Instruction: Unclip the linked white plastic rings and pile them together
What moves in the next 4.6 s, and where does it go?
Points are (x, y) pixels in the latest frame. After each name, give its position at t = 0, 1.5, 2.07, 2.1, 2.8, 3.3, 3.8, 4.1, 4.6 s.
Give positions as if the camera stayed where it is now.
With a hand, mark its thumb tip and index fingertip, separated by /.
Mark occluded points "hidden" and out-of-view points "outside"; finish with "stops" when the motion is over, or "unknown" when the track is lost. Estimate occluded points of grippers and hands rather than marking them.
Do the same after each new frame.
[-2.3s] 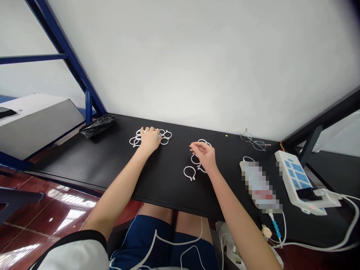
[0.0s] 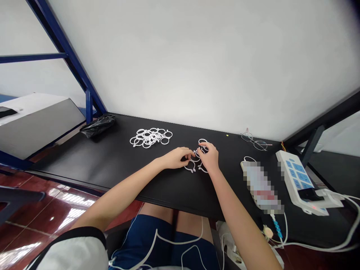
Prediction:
white plastic ring: (190, 165) (181, 146) (183, 147) (183, 147) (187, 144) stops
left hand: (186, 161)/(195, 159) (183, 143)/(181, 142) (187, 143)/(183, 142) (187, 143)/(184, 142) (190, 152)/(189, 142) (188, 152)/(187, 141) (187, 153)/(187, 143) (187, 153)/(187, 144) (187, 150)/(188, 141)
right hand: (200, 149)/(198, 146) (186, 152)/(184, 150) (189, 148)/(189, 148) (190, 147)/(190, 147) (194, 146)/(194, 143) (193, 147)/(192, 145) stops

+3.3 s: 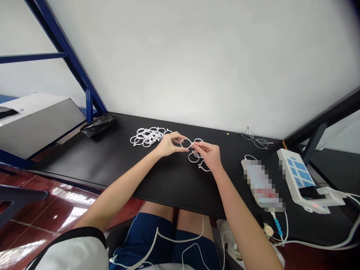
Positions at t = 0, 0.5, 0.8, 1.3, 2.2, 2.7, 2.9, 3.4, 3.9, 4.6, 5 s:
white plastic ring: (186, 143) (185, 144) (185, 144) (185, 142) (183, 140) (158, 137) (157, 140) (159, 144) stops
left hand: (188, 151)/(188, 140) (188, 152)/(187, 142) (188, 152)/(187, 142) (188, 149)/(188, 139) (186, 146)/(185, 136) (165, 144)/(163, 135) (160, 148)/(162, 140) (166, 139)/(166, 134) (183, 149)/(186, 146) (184, 150)/(186, 147) (188, 154)/(191, 147)
right hand: (193, 146)/(193, 144) (194, 146)/(193, 146) (194, 146)/(193, 146) (192, 147)/(193, 143) (200, 140)/(202, 137) (200, 140)/(202, 137) (200, 140)/(202, 137) (206, 138)/(208, 135) (197, 147)/(196, 144) (202, 143)/(209, 137) (197, 147)/(200, 136)

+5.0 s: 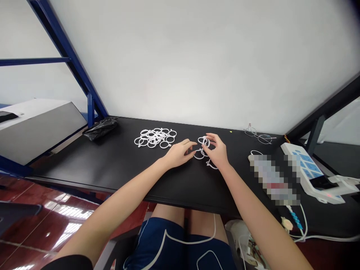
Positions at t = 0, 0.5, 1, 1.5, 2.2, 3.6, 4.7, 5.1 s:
white plastic ring: (206, 143) (196, 144) (194, 143) (190, 138) (183, 143) (184, 146) (180, 140) (171, 136)
left hand: (195, 152)/(198, 146) (198, 153)/(197, 141) (195, 150)/(195, 142) (193, 142)/(194, 135) (185, 139)/(189, 139) (183, 140)/(187, 148) (188, 137)/(182, 137) (175, 134)/(178, 135)
right hand: (203, 145)/(206, 135) (193, 148)/(197, 140) (200, 141)/(198, 140) (198, 142)/(197, 142) (190, 150)/(187, 149) (187, 151)/(187, 155) (191, 149)/(200, 157) (190, 150)/(200, 158)

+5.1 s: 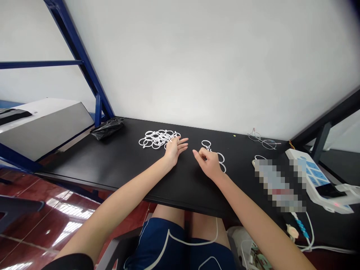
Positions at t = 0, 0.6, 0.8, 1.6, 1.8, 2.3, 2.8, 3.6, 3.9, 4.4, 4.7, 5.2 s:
white plastic ring: (206, 143) (206, 143) (206, 143) (206, 143) (206, 143) (206, 143) (206, 143) (203, 139) (198, 142) (193, 146) (193, 149) (190, 145)
left hand: (179, 136)/(182, 137) (174, 138)/(176, 135) (173, 136)/(174, 134) (170, 136)/(183, 137) (174, 134)/(186, 137) (176, 134)/(187, 138) (175, 135)/(187, 139) (178, 135)/(188, 139) (182, 135)/(189, 140) (194, 137)/(198, 143) (197, 141)/(199, 145) (189, 132)/(193, 143)
right hand: (194, 152)/(204, 160) (196, 151)/(205, 160) (196, 151)/(205, 160) (195, 151)/(204, 160) (195, 151)/(204, 160) (200, 147)/(201, 147) (198, 148)/(200, 147) (204, 146)/(200, 147) (200, 149)/(197, 151) (194, 152)/(197, 156) (193, 153)/(196, 156) (193, 150)/(198, 154)

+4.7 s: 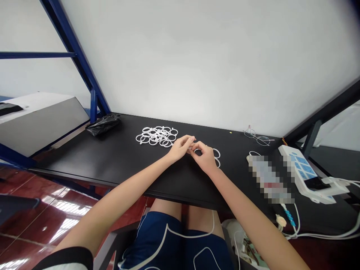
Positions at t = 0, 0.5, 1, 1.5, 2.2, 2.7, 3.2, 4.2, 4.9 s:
white plastic ring: (191, 145) (187, 141) (186, 142) (183, 144) (183, 144) (184, 144) (188, 143) hidden hidden
left hand: (194, 137)/(196, 141) (186, 129)/(190, 139) (184, 130)/(190, 143) (179, 130)/(187, 146) (180, 131)/(186, 147) (180, 130)/(187, 145) (198, 143)/(192, 152) (185, 131)/(192, 140) (192, 137)/(193, 143)
right hand: (190, 149)/(193, 152) (191, 146)/(195, 150) (190, 148)/(192, 155) (187, 151)/(188, 159) (187, 151)/(188, 159) (188, 150)/(190, 158) (198, 143)/(198, 153) (199, 142)/(197, 149) (200, 146)/(204, 143)

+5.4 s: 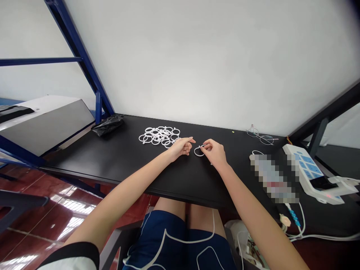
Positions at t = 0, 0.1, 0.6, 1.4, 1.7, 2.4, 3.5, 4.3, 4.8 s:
white plastic ring: (199, 151) (200, 149) (198, 147) (198, 147) (198, 144) (198, 140) (198, 141) stops
left hand: (194, 137)/(195, 142) (194, 137)/(195, 142) (198, 143)/(197, 146) (201, 148)/(198, 150) (201, 147)/(198, 143) (196, 137)/(195, 142) (196, 138)/(193, 144) (196, 138)/(196, 141) (201, 145)/(200, 146)
right hand: (202, 147)/(203, 147) (202, 147)/(204, 147) (201, 143)/(202, 143) (199, 143)/(200, 141) (201, 141)/(200, 140) (200, 139)/(201, 145) (202, 140)/(203, 149) (203, 139)/(202, 146) (205, 138)/(203, 146)

